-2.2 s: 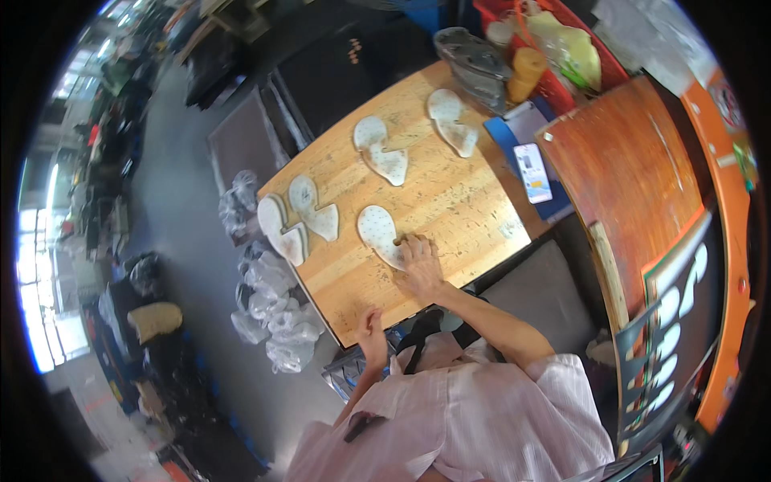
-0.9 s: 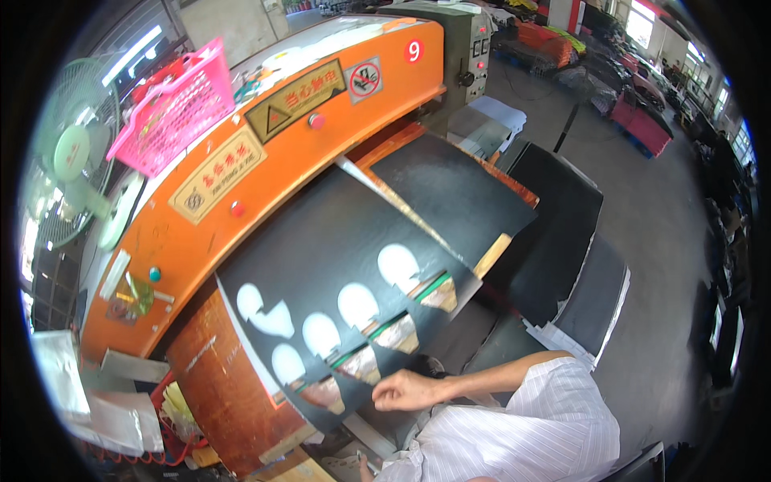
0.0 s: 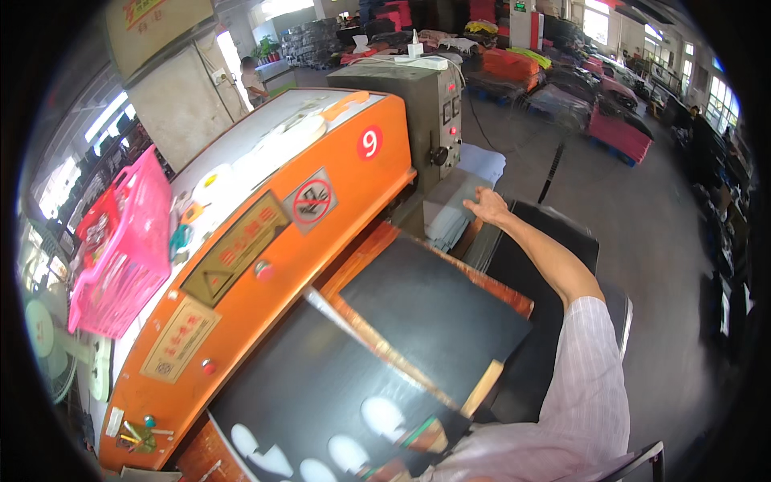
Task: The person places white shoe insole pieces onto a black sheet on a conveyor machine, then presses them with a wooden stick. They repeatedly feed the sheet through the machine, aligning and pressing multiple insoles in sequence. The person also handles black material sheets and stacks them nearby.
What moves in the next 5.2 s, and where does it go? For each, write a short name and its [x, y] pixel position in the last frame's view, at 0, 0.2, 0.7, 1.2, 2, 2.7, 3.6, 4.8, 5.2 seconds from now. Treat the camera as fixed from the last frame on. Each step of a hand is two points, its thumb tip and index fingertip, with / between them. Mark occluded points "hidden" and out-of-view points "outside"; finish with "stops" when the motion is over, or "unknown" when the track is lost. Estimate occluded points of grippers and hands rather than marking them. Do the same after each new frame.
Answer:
left hand: [359, 411]/[363, 411] [370, 397]/[374, 399] [374, 379]/[377, 384] [369, 400]/[373, 402] [350, 447]/[329, 446] [370, 465]/[387, 472] outside [260, 420]/[261, 425] [256, 418]/[257, 425]
right hand: [465, 204]/[474, 194] [452, 151]/[466, 135] [440, 107]/[448, 95] [444, 109]/[446, 98] [377, 469]/[344, 435] [369, 417]/[348, 391] [334, 466]/[308, 453] [284, 288]/[292, 291] [293, 397]/[287, 384]

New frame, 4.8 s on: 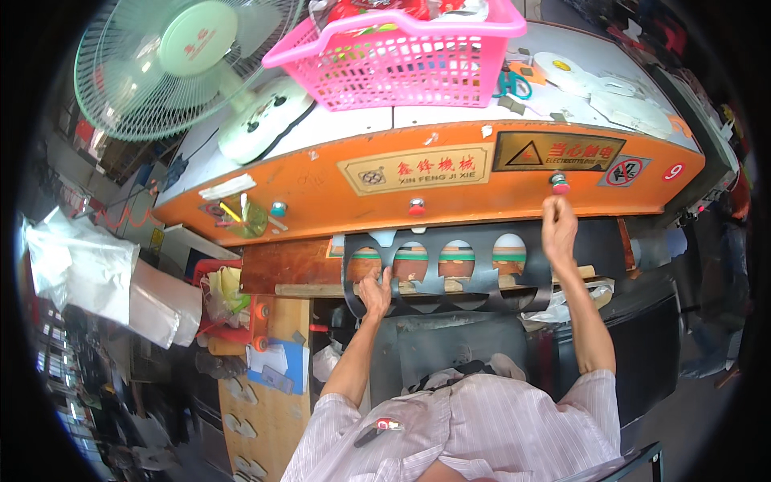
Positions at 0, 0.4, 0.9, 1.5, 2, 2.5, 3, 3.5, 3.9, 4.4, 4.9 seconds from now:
left hand: [387, 269]/[381, 272] [387, 265]/[378, 270] [393, 289]/[386, 290] [412, 320]/[398, 302] [390, 358]/[388, 347] [390, 308]/[381, 304] [382, 264]/[377, 270] [383, 262]/[379, 264] [389, 317]/[378, 303] [429, 327]/[424, 305] [402, 369]/[402, 363]
right hand: [545, 203]/[547, 210] [449, 280]/[454, 267] [445, 302]/[452, 297] [426, 324]/[437, 296] [454, 322]/[464, 295] [520, 217]/[525, 221] [543, 248]/[553, 242] [543, 254]/[549, 253] [530, 291]/[550, 279] [476, 337]/[486, 313] [500, 324]/[511, 300]

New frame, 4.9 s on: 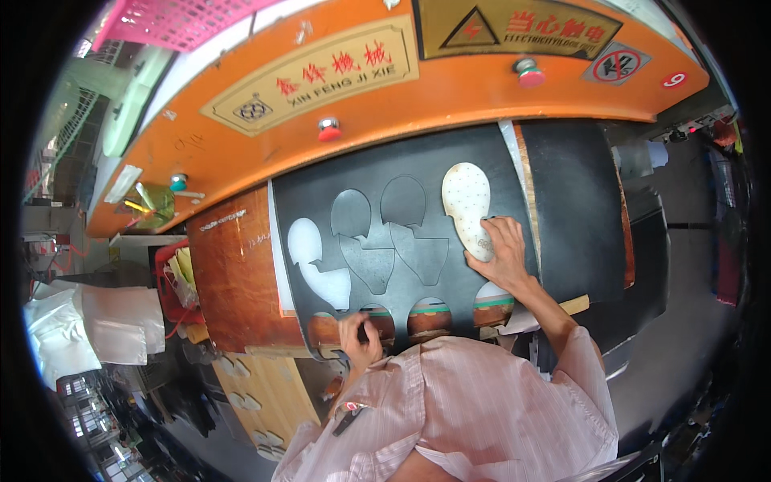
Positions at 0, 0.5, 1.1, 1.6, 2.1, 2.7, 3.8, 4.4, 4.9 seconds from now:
left hand: [367, 321]/[365, 315] [371, 243]/[372, 247] [351, 185]/[351, 192] [361, 190]/[361, 193] [389, 280]/[393, 291] [406, 339]/[407, 343] [464, 342]/[491, 300] [393, 223]/[407, 205] [377, 284]/[376, 263]
right hand: [473, 254]/[483, 224] [510, 112]/[517, 116] [458, 192]/[466, 172] [448, 193]/[455, 182] [469, 229]/[490, 198] [548, 250]/[561, 233] [513, 322]/[495, 317] [475, 348]/[480, 342] [445, 346]/[442, 341]

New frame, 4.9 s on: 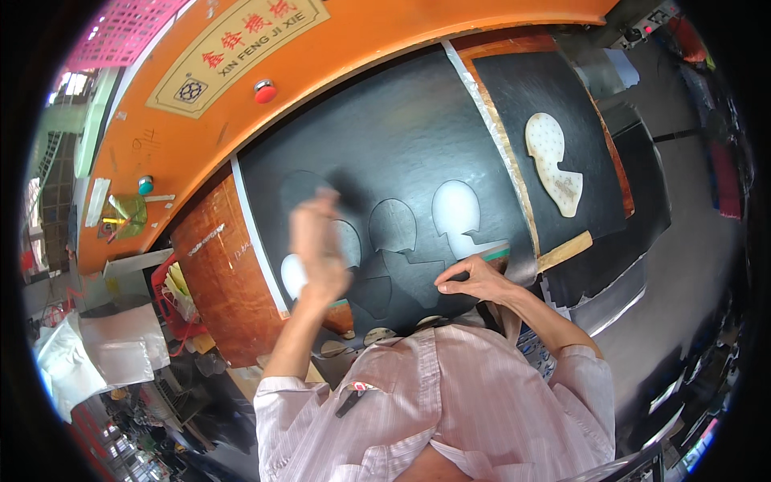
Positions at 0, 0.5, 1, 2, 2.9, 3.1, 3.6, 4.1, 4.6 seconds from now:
left hand: [342, 226]/[336, 205] [406, 266]/[415, 246] [354, 285]/[357, 258] [257, 293]/[273, 279] [293, 329]/[294, 325] [273, 287]/[240, 295] [339, 306]/[332, 297] [422, 304]/[422, 307] [314, 319]/[316, 322]
right hand: [440, 289]/[437, 285] [452, 288]/[449, 288] [392, 312]/[391, 304] [328, 284]/[324, 247] [282, 257]/[280, 248] [390, 179]/[387, 173] [557, 183]/[572, 154] [554, 173]/[563, 153] [356, 262]/[349, 228]

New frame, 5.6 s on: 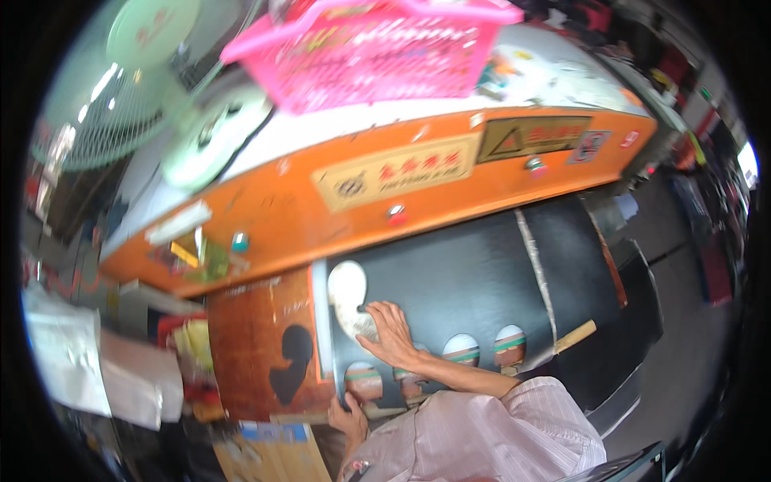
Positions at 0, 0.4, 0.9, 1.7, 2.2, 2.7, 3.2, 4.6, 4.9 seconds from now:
left hand: [350, 396]/[342, 394] [319, 324]/[315, 326] [306, 287]/[301, 292] [328, 325]/[316, 310] [348, 344]/[333, 326] [355, 380]/[355, 374] [347, 324]/[346, 328] [361, 345]/[360, 351] [380, 388]/[377, 389]
right hand: [361, 335]/[370, 308] [516, 168]/[520, 175] [520, 239]/[524, 242] [475, 271]/[489, 256] [378, 339]/[383, 311] [399, 323]/[404, 294] [512, 175]/[514, 186] [401, 294]/[419, 263] [388, 321]/[397, 291]

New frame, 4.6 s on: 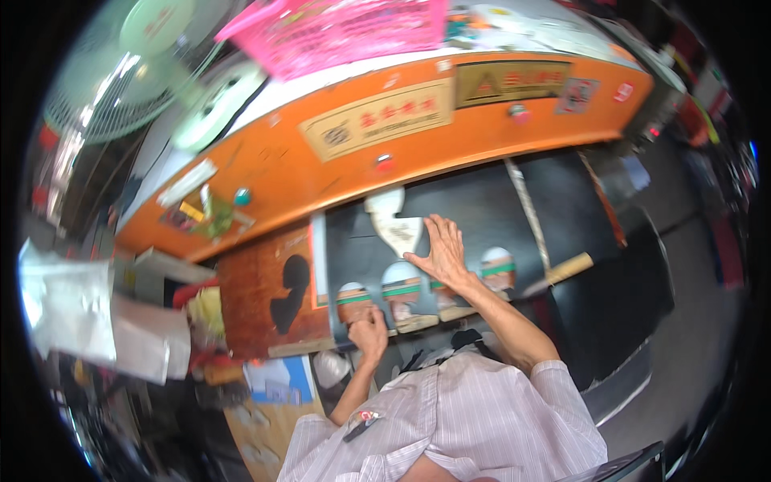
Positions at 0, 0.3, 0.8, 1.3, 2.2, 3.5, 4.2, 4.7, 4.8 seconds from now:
left hand: [374, 307]/[374, 314] [393, 351]/[391, 352] [390, 365]/[389, 371] [374, 307]/[372, 311] [351, 237]/[350, 243] [386, 368]/[388, 376] [363, 276]/[363, 285] [347, 232]/[347, 244] [347, 232]/[346, 245]
right hand: [412, 254]/[427, 223] [400, 282]/[408, 252] [457, 286]/[459, 256] [464, 212]/[475, 201] [460, 230]/[465, 217] [514, 276]/[516, 248] [503, 161]/[508, 159] [462, 214]/[466, 203] [455, 219]/[460, 209]

